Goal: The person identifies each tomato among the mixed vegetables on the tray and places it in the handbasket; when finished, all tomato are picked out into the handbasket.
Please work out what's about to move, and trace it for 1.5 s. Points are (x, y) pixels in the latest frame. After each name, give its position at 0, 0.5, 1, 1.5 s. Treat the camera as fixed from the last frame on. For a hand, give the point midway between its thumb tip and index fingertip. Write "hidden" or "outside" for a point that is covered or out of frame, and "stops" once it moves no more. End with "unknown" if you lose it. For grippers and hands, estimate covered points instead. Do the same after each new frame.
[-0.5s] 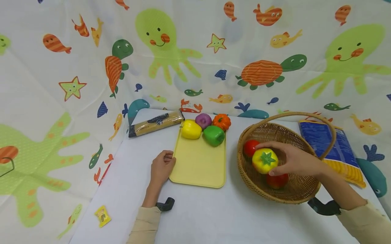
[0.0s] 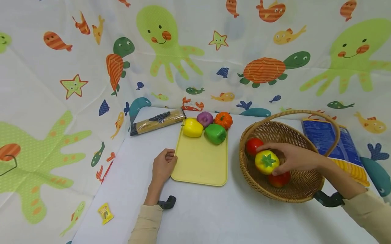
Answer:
yellow tomato with green stem: (267, 162) (263, 163) (261, 167) (259, 170)
right hand: (261, 162) (259, 165) (257, 168) (256, 170)

